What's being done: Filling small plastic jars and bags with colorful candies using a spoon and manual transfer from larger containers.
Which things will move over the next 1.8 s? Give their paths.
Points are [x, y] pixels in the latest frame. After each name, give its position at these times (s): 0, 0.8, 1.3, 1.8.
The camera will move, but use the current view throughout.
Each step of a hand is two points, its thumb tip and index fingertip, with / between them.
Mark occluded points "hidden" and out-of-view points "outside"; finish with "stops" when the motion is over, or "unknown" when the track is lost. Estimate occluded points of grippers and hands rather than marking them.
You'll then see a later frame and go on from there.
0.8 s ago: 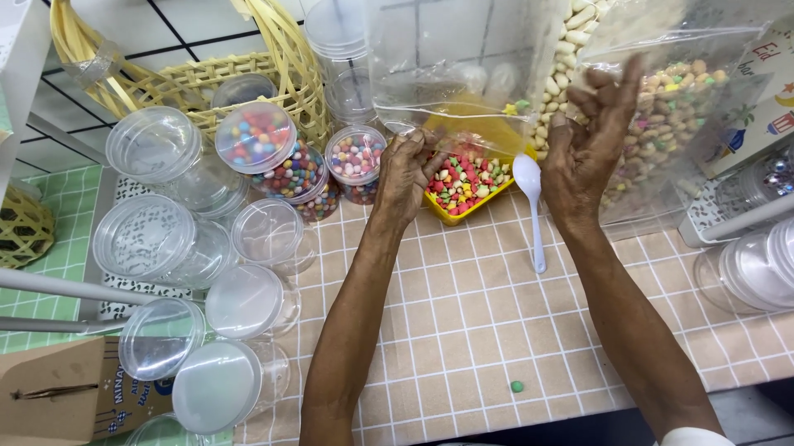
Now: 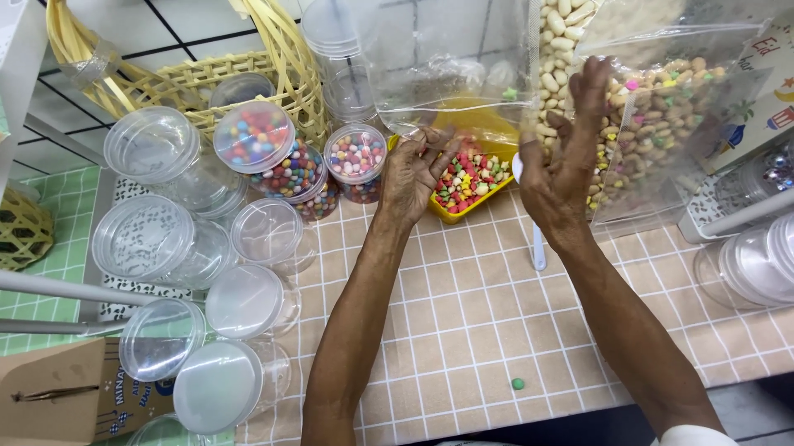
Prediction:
empty clear zip bag: [449, 56] [513, 62] [509, 225] [443, 247]
left hand: [430, 137]/[427, 130] [428, 130]/[433, 133] [406, 108]/[396, 93] [366, 118]/[362, 93]
right hand: [531, 134]/[588, 68] [559, 110]/[613, 60] [586, 140]/[587, 102] [461, 431]/[528, 356]

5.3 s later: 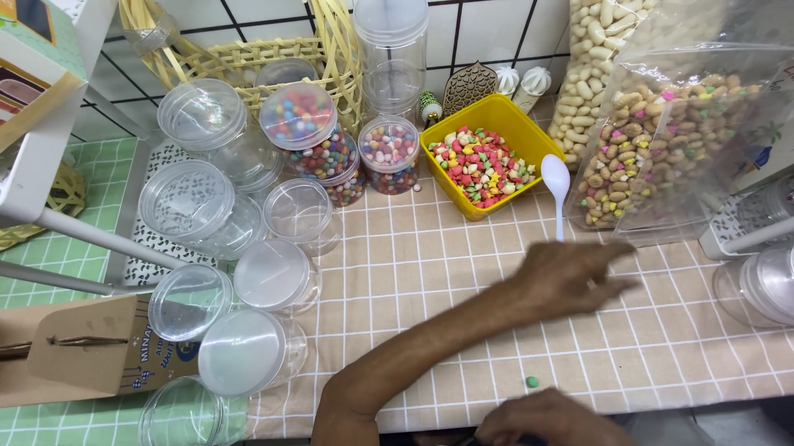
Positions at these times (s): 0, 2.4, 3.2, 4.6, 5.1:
small clear plastic jar: [777, 282] hidden [484, 249] [480, 262] [484, 261]
left hand: [634, 288]/[634, 251] [603, 283]/[603, 260] [493, 282]/[466, 207] [499, 296]/[467, 214] [502, 301]/[470, 221]

